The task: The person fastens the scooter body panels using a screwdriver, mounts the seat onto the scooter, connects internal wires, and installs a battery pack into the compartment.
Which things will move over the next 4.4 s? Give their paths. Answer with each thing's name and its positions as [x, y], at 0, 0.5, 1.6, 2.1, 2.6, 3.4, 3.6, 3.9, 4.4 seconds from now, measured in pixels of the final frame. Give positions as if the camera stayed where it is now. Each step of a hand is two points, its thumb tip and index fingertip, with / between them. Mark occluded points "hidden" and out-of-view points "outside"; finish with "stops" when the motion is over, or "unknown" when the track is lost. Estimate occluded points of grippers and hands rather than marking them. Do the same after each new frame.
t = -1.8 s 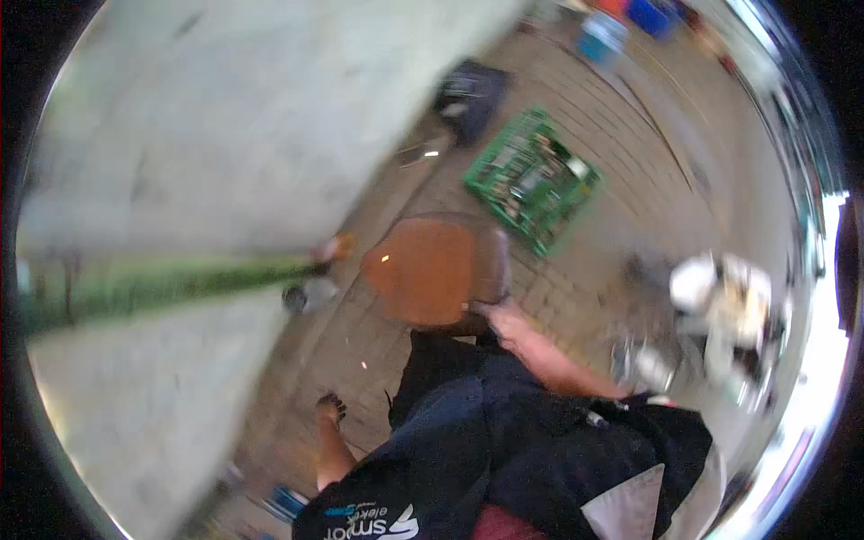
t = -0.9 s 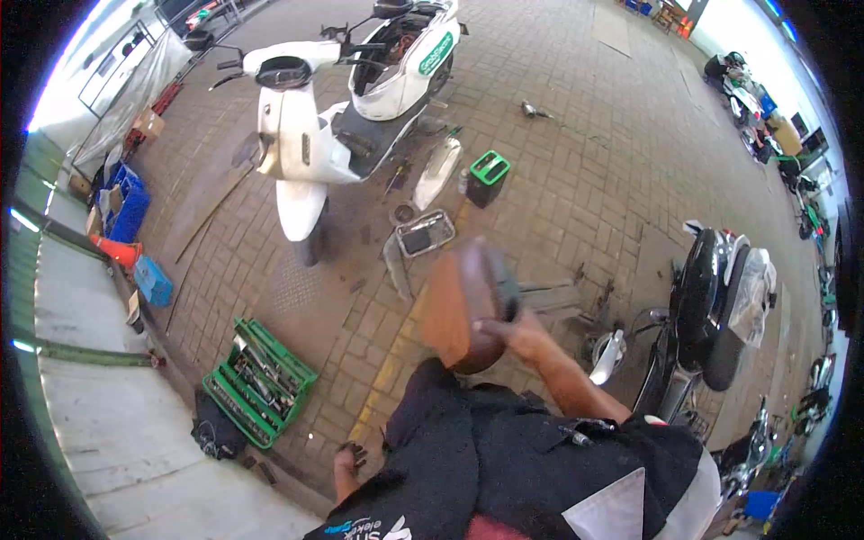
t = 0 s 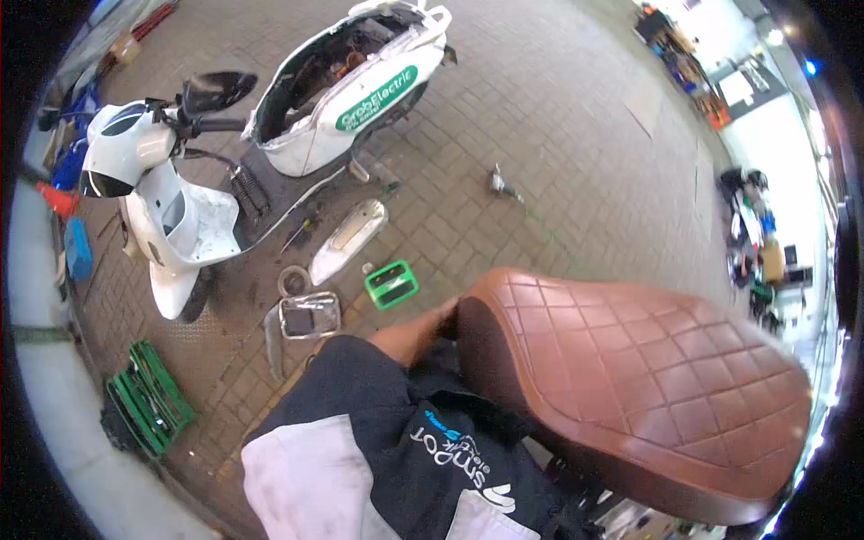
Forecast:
brown quilted scooter seat: [635, 385] [603, 111] outside [337, 7] [338, 14] [340, 46] [341, 48] [336, 34] outside
black under-seat storage bin: hidden hidden [382, 0] [335, 22] hidden hidden hidden hidden [342, 31]
left hand: [479, 291]/[495, 303] [413, 29]/[434, 40] outside [202, 24]/[213, 28] [201, 43]/[212, 44] [217, 108]/[231, 106] [223, 109]/[233, 107] [250, 76]/[242, 95] outside
right hand: [763, 414]/[757, 399] [753, 141]/[742, 138] outside outside outside outside outside outside outside

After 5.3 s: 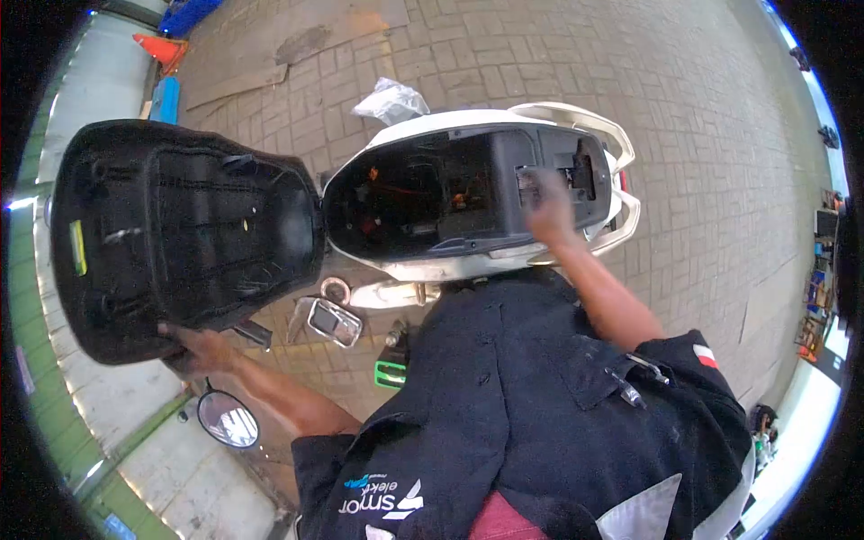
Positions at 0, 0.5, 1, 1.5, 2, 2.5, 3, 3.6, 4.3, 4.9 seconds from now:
brown quilted scooter seat: [182, 236] [173, 280] [186, 272] [212, 264] [212, 264] [212, 264] [212, 264] [212, 264] [217, 253] [200, 240]
black under-seat storage bin: [459, 192] [459, 192] [459, 192] [459, 192] [459, 192] [459, 192] [468, 207] [471, 211] [461, 204] [462, 196]
orange connector with orange cable: hidden hidden [471, 184] [473, 185] [452, 178] [459, 183] [455, 191] [449, 201] stops
left hand: [161, 317]/[162, 324] [157, 324]/[163, 336] [155, 313]/[157, 330] [178, 311]/[165, 336] [379, 275]/[373, 266] [451, 200]/[448, 195] [462, 194]/[466, 190] [438, 197]/[432, 193] [163, 310]/[156, 324] [171, 301]/[158, 309]
right hand: [530, 186]/[528, 173] [455, 182]/[459, 184] [460, 182]/[471, 184] [460, 181]/[465, 184] [469, 177]/[467, 176] [458, 207]/[455, 192] [588, 158]/[593, 175] [586, 158]/[603, 157] [584, 158]/[591, 155] [588, 157]/[599, 149]

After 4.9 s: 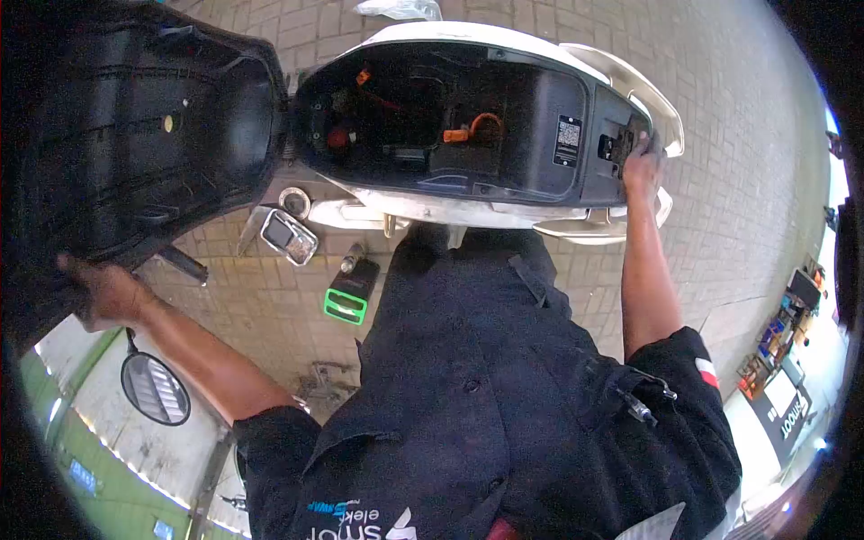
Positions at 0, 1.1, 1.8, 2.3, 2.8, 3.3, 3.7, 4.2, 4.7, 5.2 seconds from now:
brown quilted scooter seat: [128, 148] [124, 169] [125, 150] [128, 152] [124, 177] [135, 160] stops
black under-seat storage bin: [470, 124] [479, 129] [470, 126] [473, 128] [474, 124] [489, 128] [472, 123] [450, 123] stops
orange connector with orange cable: [456, 135] [456, 135] [456, 135] [456, 135] [456, 135] [456, 135] [456, 135] [456, 135] [449, 119] [459, 103]
orange connector with red wires: [363, 77] [363, 77] [363, 77] [363, 77] [363, 77] [363, 77] [363, 77] [363, 77] [363, 77] [415, 84]
left hand: [75, 250]/[64, 260] [89, 260]/[76, 278] [69, 263]/[78, 273] [74, 279]/[89, 271] [71, 264]/[82, 268] [77, 259]/[66, 308] [197, 177]/[179, 172] [410, 201]/[394, 184] [368, 106]/[363, 103] [405, 94]/[403, 83]
right hand: [645, 135]/[655, 131] [648, 148]/[660, 147] [490, 205]/[505, 184] [489, 207]/[506, 187] [484, 200]/[504, 177] [489, 178]/[502, 177] [480, 165]/[494, 157] [476, 165]/[488, 166] [454, 127]/[459, 107] [463, 117]/[467, 98]

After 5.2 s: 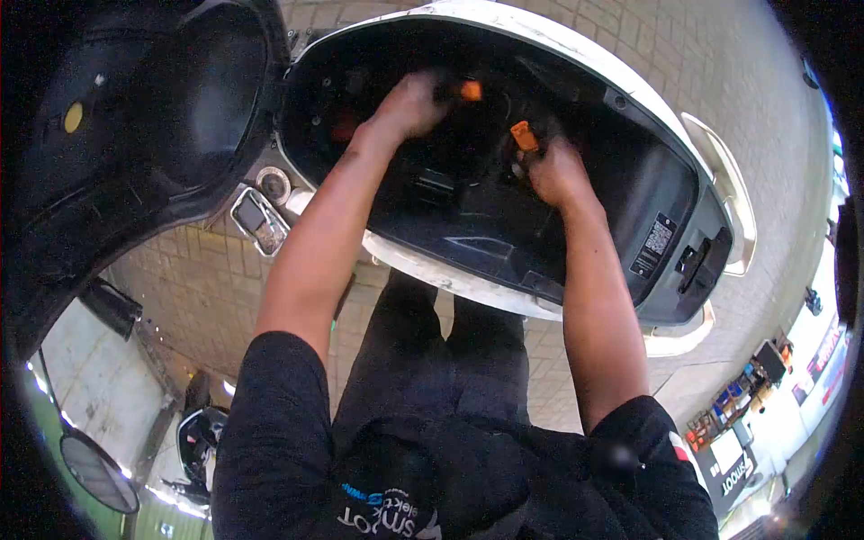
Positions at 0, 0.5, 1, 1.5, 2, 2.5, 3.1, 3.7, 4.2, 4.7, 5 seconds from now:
orange connector with orange cable: [524, 136] [514, 141] [512, 145] [515, 144] [516, 147] [529, 145] [514, 164] [546, 172] [527, 179] hidden hidden
orange connector with red wires: [470, 90] [485, 130] [489, 134] [487, 134] [491, 139] [502, 131] [496, 159] hidden hidden [486, 162] [491, 163]
left hand: [452, 100]/[452, 82] [487, 137]/[479, 120] [482, 139]/[485, 122] [487, 137]/[484, 121] [488, 142]/[487, 134] [467, 97]/[460, 85] [486, 165]/[502, 148] [516, 170]/[534, 161] [510, 163]/[527, 152] [535, 176]/[536, 169] [536, 177]/[541, 166]
right hand: [526, 159]/[536, 132] [528, 164]/[522, 137] [525, 165]/[523, 134] [516, 160]/[523, 129] [516, 158]/[518, 134] [532, 159]/[539, 134] [686, 187]/[691, 181] [682, 244]/[697, 232] [682, 245]/[699, 234] [690, 262]/[700, 251] [702, 299]/[716, 294]

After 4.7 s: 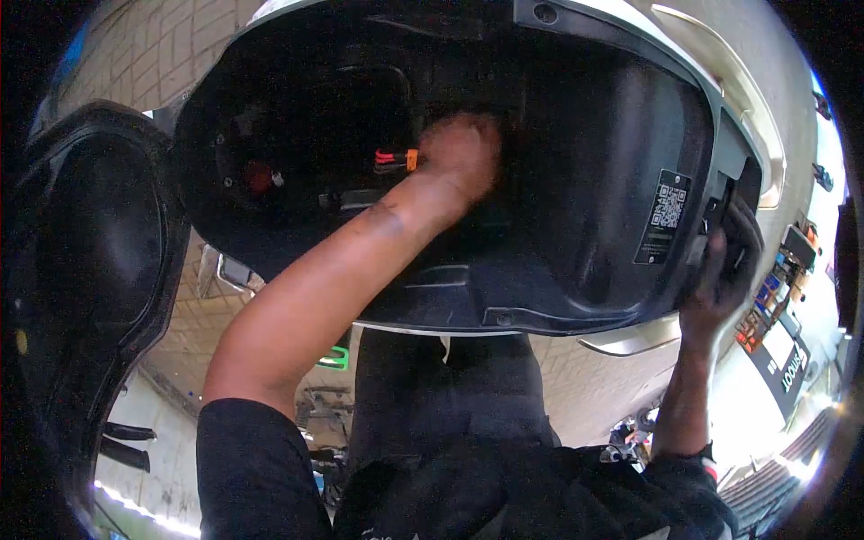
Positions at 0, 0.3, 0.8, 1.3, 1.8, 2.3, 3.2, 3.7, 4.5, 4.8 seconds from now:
orange connector with red wires: [410, 159] [416, 158] [426, 128] [441, 133] [457, 123] [446, 127] stops
white plug with black cable: hidden hidden hidden hidden hidden [261, 163] [416, 185] [341, 113] [320, 100] [340, 110]
left hand: [479, 154]/[479, 142] [480, 154]/[483, 137] [471, 172]/[488, 140] [410, 149]/[404, 112] [433, 134]/[392, 88] [268, 179]/[257, 168] [383, 202]/[393, 190] [340, 130]/[336, 118] [314, 126]/[318, 100] [334, 130]/[333, 111]
right hand: [721, 231]/[732, 208] [740, 264]/[755, 250] [742, 270]/[749, 261] [739, 275]/[745, 267] [741, 272]/[746, 267] [742, 272]/[745, 265] [468, 197]/[449, 172] [487, 177]/[480, 160] [460, 168]/[466, 148] [456, 170]/[465, 167]

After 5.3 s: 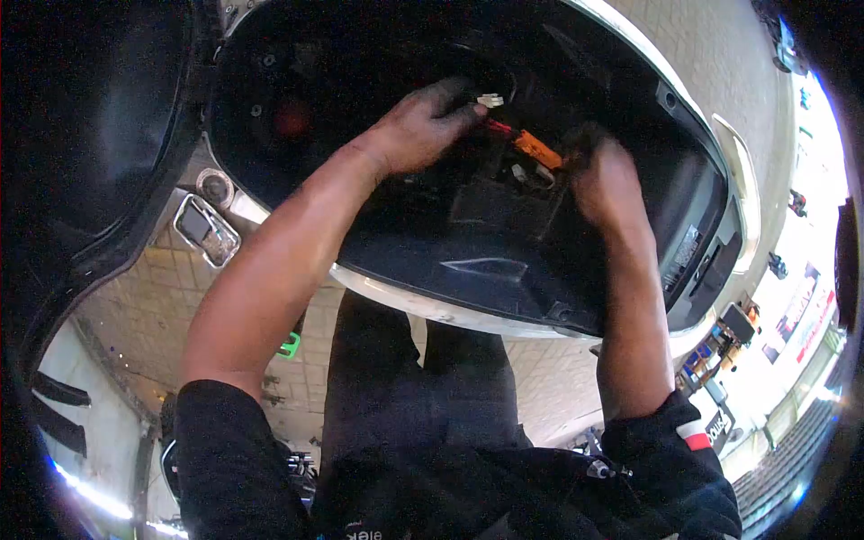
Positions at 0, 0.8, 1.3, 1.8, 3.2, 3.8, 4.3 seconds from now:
white plug with black cable: [490, 101] [499, 114] [501, 161] [506, 171] [514, 164] [505, 156] [513, 152]
small translucent wire socket: [520, 173] [525, 169] [516, 175] [516, 176] [518, 167] [512, 159] [519, 155]
left hand: [487, 112]/[468, 91] [495, 135]/[474, 97] [481, 163]/[476, 145] [482, 165]/[485, 153] [487, 165]/[504, 146] [328, 103]/[317, 90] [464, 139]/[460, 105]
right hand: [576, 159]/[572, 149] [549, 185]/[553, 170] [533, 190]/[539, 178] [528, 187]/[533, 177] [534, 183]/[531, 174] [520, 160]/[532, 142] [521, 154]/[536, 127]

